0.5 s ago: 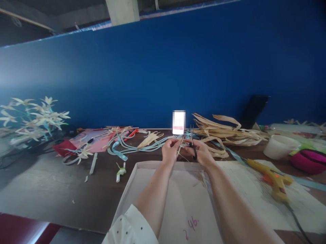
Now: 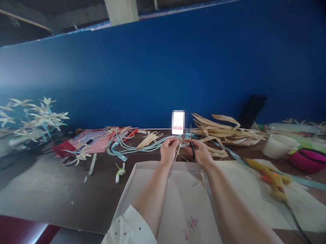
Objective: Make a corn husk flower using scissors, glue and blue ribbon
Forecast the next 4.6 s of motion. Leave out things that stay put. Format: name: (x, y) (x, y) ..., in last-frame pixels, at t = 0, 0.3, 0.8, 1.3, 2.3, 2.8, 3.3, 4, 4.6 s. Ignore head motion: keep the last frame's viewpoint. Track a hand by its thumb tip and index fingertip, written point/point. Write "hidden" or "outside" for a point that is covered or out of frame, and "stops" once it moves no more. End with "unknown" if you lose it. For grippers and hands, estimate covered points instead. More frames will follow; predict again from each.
black-handled scissors: (192, 143) (198, 141) (212, 141) (214, 142) (221, 144) (218, 143) (216, 141) (203, 140) (205, 141)
narrow corn husk strip: (178, 149) (182, 143) (196, 156) (183, 142) (179, 149) (181, 145) (183, 141) (181, 147) (178, 151)
light blue ribbon piece: (187, 137) (187, 137) (187, 137) (187, 137) (187, 137) (187, 137) (187, 137) (189, 135) (189, 144)
left hand: (178, 140)/(178, 140) (182, 143)/(182, 141) (197, 155)/(195, 155) (186, 145)/(186, 149) (175, 149)/(176, 150) (180, 153)/(181, 153) (188, 151)/(186, 152) (179, 138)/(179, 140) (182, 139)/(181, 141)
right hand: (184, 149)/(184, 140) (189, 142)/(191, 138) (203, 137)/(206, 135) (205, 137)/(207, 135) (214, 136)/(213, 137) (210, 135)/(209, 137) (208, 137)/(207, 137) (194, 140)/(195, 137) (195, 140)/(197, 134)

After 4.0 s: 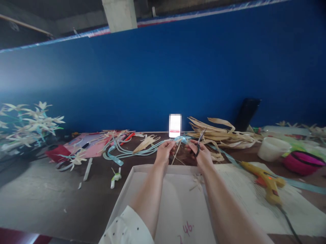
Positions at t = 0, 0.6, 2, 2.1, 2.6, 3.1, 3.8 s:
black-handled scissors: (199, 144) (200, 144) (195, 145) (195, 145) (190, 146) (182, 150) (181, 150)
narrow corn husk strip: (177, 151) (174, 155) stops
light blue ribbon piece: (182, 140) (182, 149) (175, 149) stops
left hand: (175, 141)/(175, 143) (178, 143)/(177, 145) (182, 147)/(183, 150) (182, 147)/(183, 150) (178, 144)/(177, 147) (173, 140)/(171, 141) (174, 140)/(171, 142)
right hand: (190, 143)/(191, 140) (190, 144)/(193, 137) (185, 145)/(188, 140) (185, 145)/(187, 140) (181, 148)/(182, 143) (176, 153)/(175, 149) (176, 155)/(173, 151)

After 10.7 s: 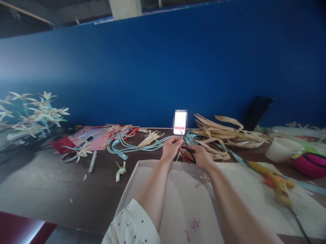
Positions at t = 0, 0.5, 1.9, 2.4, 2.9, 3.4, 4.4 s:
black-handled scissors: (187, 147) (190, 145) (203, 142) (205, 142) (203, 142) (202, 142) (200, 142)
narrow corn husk strip: (179, 154) (180, 152) (188, 145) stops
left hand: (183, 139)/(182, 140) (183, 139)/(182, 141) (190, 146)/(189, 150) (189, 145)/(188, 143) (191, 148)/(192, 146) (187, 143)/(187, 143) (188, 146)/(188, 147)
right hand: (182, 153)/(179, 148) (183, 149)/(182, 145) (193, 142)/(194, 138) (194, 141)/(197, 137) (193, 142)/(196, 138) (192, 142)/(194, 137) (190, 144)/(193, 137)

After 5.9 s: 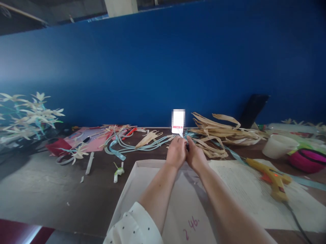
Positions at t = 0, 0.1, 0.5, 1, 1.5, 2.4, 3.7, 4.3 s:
black-handled scissors: (186, 144) (185, 143) (171, 148) stops
left hand: (185, 143)/(188, 146) (184, 142)/(186, 144) (173, 141)/(174, 142) (178, 140)/(179, 141) (171, 141)/(173, 143) (170, 143)/(171, 146) (189, 150)/(190, 150) unknown
right hand: (186, 149)/(186, 137) (185, 149)/(186, 136) (196, 142)/(197, 134) (204, 140)/(204, 137) (201, 140)/(200, 137) (199, 142)/(197, 138) (201, 132)/(200, 129) (219, 201)/(204, 196)

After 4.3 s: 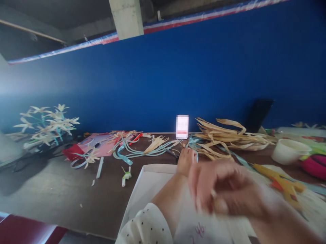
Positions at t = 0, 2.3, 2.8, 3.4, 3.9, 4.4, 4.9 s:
right hand: (220, 199)/(206, 195) (227, 172)/(216, 177) (222, 144)/(220, 146) (203, 151)/(200, 149) (205, 149)/(203, 150) stops

